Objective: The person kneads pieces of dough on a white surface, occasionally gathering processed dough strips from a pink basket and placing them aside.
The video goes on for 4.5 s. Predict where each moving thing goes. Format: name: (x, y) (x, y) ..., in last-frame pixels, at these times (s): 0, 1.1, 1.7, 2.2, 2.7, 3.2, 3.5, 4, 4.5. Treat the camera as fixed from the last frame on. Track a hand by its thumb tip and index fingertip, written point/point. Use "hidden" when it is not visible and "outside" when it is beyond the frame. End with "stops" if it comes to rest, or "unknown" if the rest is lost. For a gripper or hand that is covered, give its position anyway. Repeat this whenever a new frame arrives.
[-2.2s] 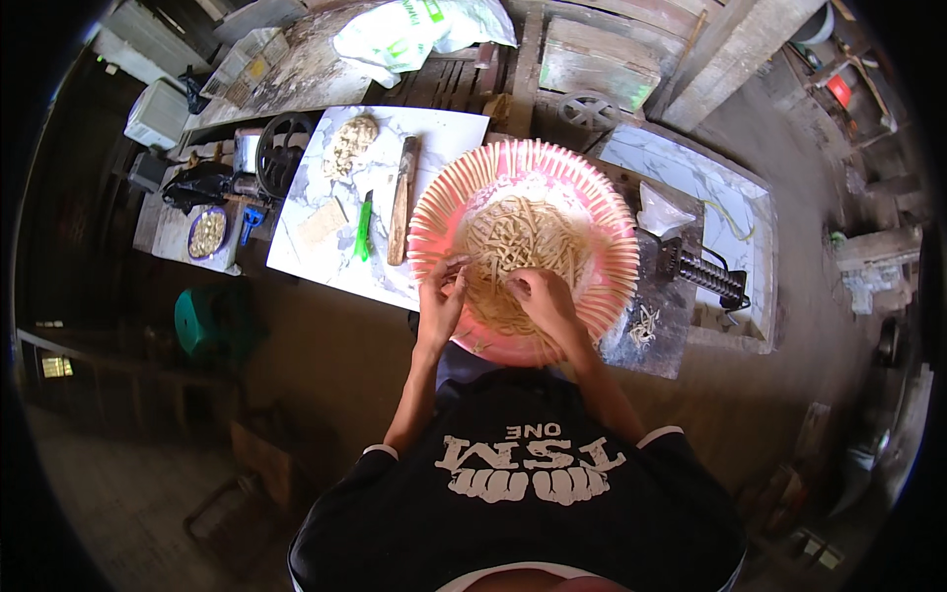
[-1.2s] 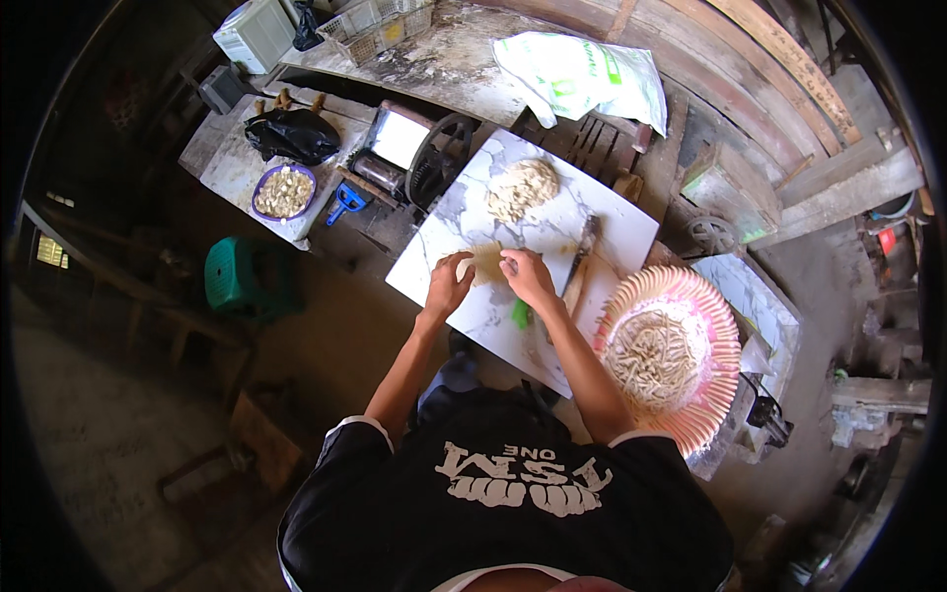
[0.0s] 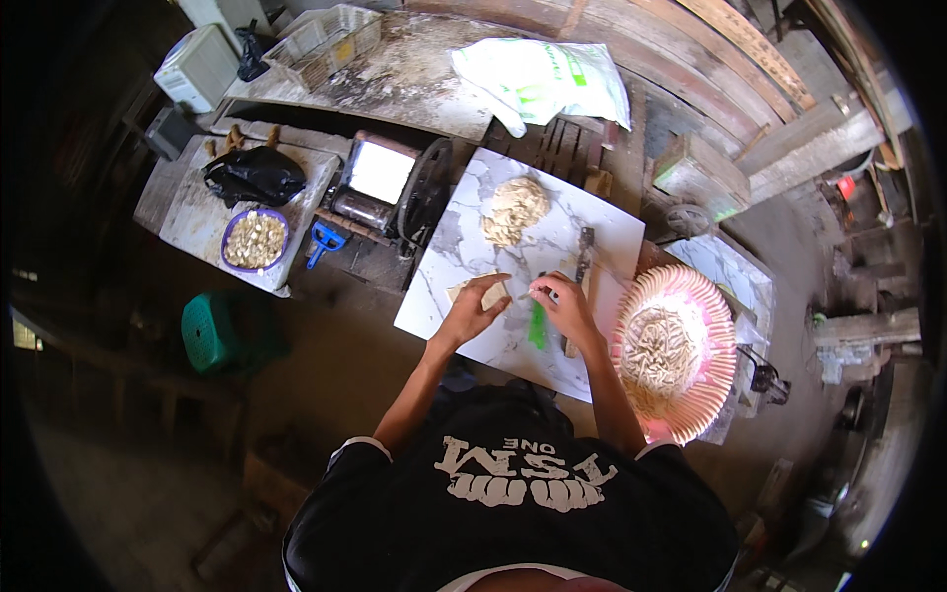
pale dough strip: (531, 290) (557, 309) (544, 322) hidden hidden hidden hidden hidden hidden
pale dough strip: hidden hidden hidden hidden hidden hidden (497, 268) (510, 295) (533, 288)
left hand: (508, 304)/(508, 283) (555, 319)/(555, 310) (538, 329)/(536, 319) (488, 325)/(483, 322) (456, 289)/(453, 289) (458, 286)/(453, 280) (466, 283)/(463, 276) (509, 315)/(515, 290) (532, 301)/(536, 289)
right hand: (535, 300)/(535, 293) (598, 350)/(603, 345) (550, 342)/(551, 336) (528, 334)/(534, 312) (490, 283)/(490, 269) (497, 268)/(490, 263) (498, 272)/(496, 269) (517, 305)/(516, 296) (587, 336)/(591, 329)

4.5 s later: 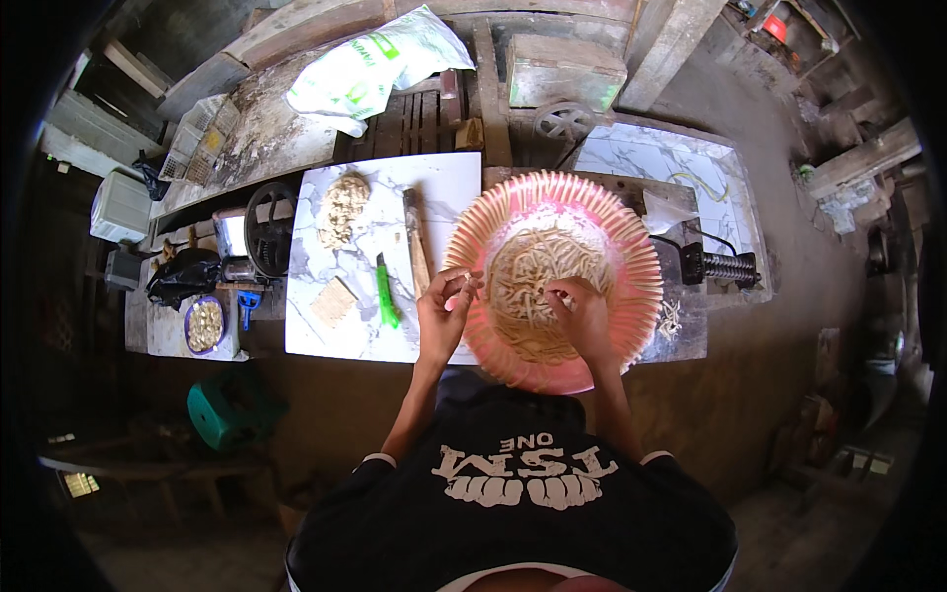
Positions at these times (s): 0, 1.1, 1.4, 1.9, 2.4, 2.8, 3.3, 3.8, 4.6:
pale dough strip: (472, 278) (492, 277) hidden hidden hidden hidden hidden hidden hidden
pale dough strip: hidden hidden hidden hidden hidden (446, 266) (450, 275) (486, 282) (514, 291)
left hand: (474, 291)/(474, 279) (472, 288)/(463, 274) (453, 300)/(447, 289) (413, 300)/(400, 284) (432, 304)/(418, 284) (425, 295)/(414, 277) (454, 291)/(452, 271) (482, 294)/(482, 283) (511, 295)/(510, 283)
right hand: (550, 302)/(550, 294) (497, 285)/(497, 276) (515, 297)/(516, 275) (429, 279)/(428, 264) (451, 268)/(447, 265) (451, 270)/(450, 266) (458, 281)/(457, 271) (537, 305)/(538, 298) (515, 315)/(515, 300)

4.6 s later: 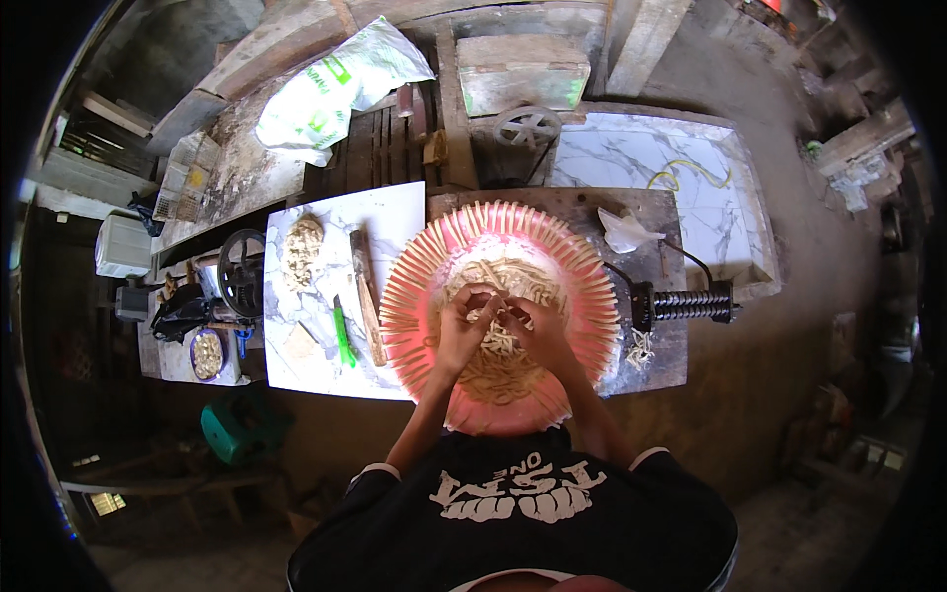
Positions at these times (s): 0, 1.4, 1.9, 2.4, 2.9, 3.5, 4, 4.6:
pale dough strip: hidden hidden hidden (435, 284) (434, 286) (505, 293) (519, 302) hidden
left hand: (497, 307)/(496, 295) (410, 314)/(394, 304) (428, 313)/(413, 301) (420, 312)/(407, 299) (439, 303)/(435, 280) (496, 305)/(497, 293) (510, 307)/(510, 294) (445, 306)/(437, 289)
right hand: (504, 326)/(504, 310) (421, 287)/(415, 276) (443, 280)/(438, 276) (440, 288)/(441, 286) (444, 295)/(442, 286) (553, 303)/(554, 297) (530, 324)/(536, 307) (506, 292)/(507, 284)

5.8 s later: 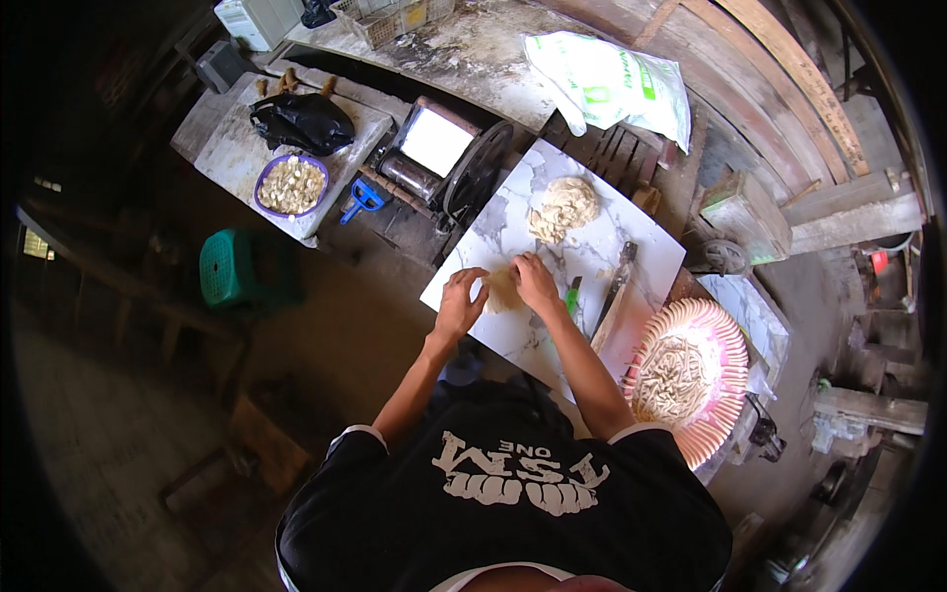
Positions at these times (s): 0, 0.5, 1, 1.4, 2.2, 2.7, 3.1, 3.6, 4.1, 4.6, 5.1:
pale dough strip: hidden (512, 278) (547, 296) (569, 327) (587, 355) hidden hidden hidden hidden hidden hidden
pale dough strip: hidden hidden hidden hidden hidden hidden hidden hidden hidden (514, 274) (535, 294)
left hand: (486, 291)/(484, 278) (489, 289)/(486, 274) (542, 312)/(553, 293) (561, 330)/(567, 325) (581, 359)/(585, 352) (536, 312)/(536, 305) (521, 302)/(520, 290) (472, 280)/(469, 267) (478, 282)/(476, 270) (481, 283)/(481, 270) (522, 309)/(528, 286)
right hand: (515, 278)/(513, 274) (513, 283)/(513, 278) (551, 309)/(556, 298) (596, 371)/(603, 367) (584, 373)/(595, 362) (555, 354)/(564, 344) (570, 324)/(574, 312) (508, 273)/(504, 261) (517, 273)/(516, 270) (514, 280)/(513, 274) (537, 304)/(540, 295)

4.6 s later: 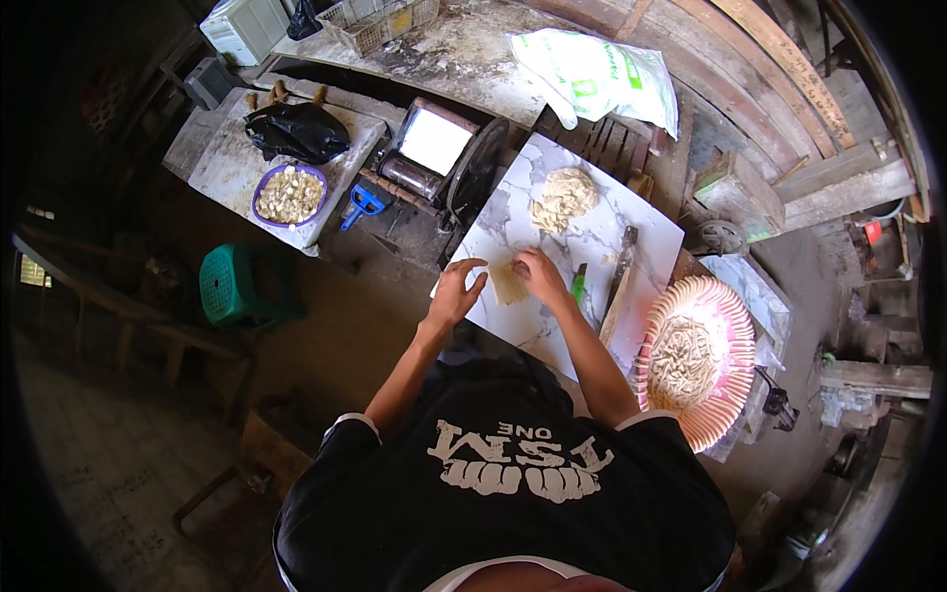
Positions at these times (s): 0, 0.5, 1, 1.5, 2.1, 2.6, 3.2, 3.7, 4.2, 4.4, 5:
pale dough strip: (516, 269) (541, 287) (582, 322) (603, 304) hidden hidden hidden hidden hidden hidden hidden
pale dough strip: hidden hidden hidden hidden hidden hidden (517, 267) (528, 282) (574, 314) (593, 328) (598, 338)
left hand: (486, 281)/(484, 268) (529, 303)/(534, 280) (569, 329)/(576, 319) (596, 307)/(600, 297) (556, 316)/(557, 304) (481, 281)/(476, 268) (490, 282)/(488, 270) (516, 292)/(516, 273) (565, 323)/(573, 311) (575, 328)/(583, 320) (592, 342)/(596, 330)
right hand: (517, 276)/(516, 270) (544, 297)/(546, 288) (596, 336)/(600, 328) (606, 358)/(611, 351) (579, 325)/(582, 316) (502, 266)/(501, 252) (515, 267)/(516, 265) (534, 289)/(534, 282) (582, 327)/(585, 316) (603, 351)/(609, 342) (588, 362)/(599, 349)

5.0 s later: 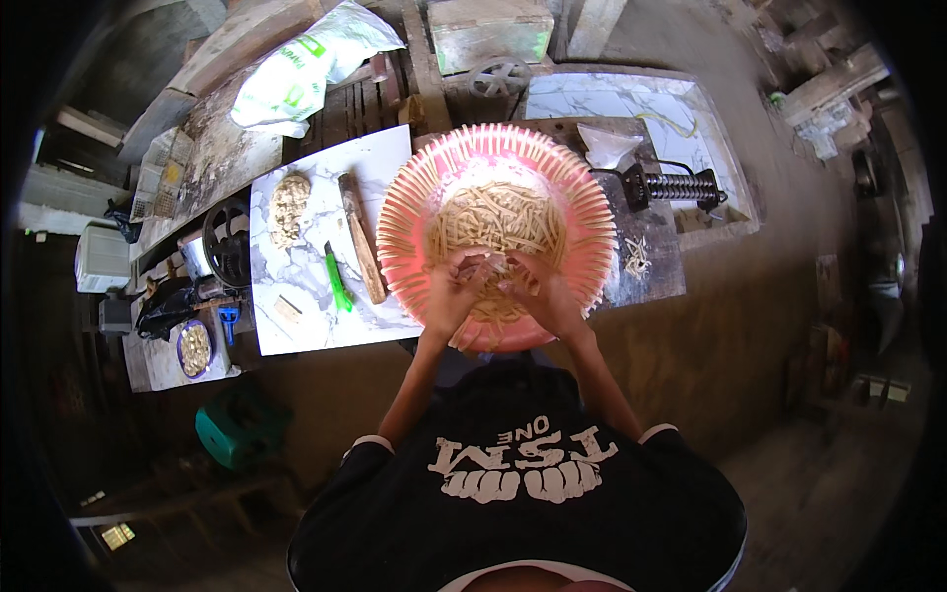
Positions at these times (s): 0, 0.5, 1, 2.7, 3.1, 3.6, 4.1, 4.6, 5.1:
pale dough strip: hidden hidden hidden (429, 262) (460, 262) (462, 270) (491, 244) hidden hidden
left hand: (491, 270)/(489, 256) (438, 269)/(434, 256) (427, 281)/(418, 267) (434, 277)/(433, 256) (461, 271)/(461, 263) (466, 281)/(462, 271) (470, 267)/(466, 250) (439, 270)/(434, 260) (377, 294)/(369, 288)
right hand: (507, 289)/(510, 268) (489, 277)/(490, 264) (462, 264)/(462, 245) (439, 267)/(438, 257) (528, 259)/(528, 253) (532, 282)/(532, 273) (524, 255)/(525, 247) (479, 265)/(474, 252) (390, 276)/(385, 268)

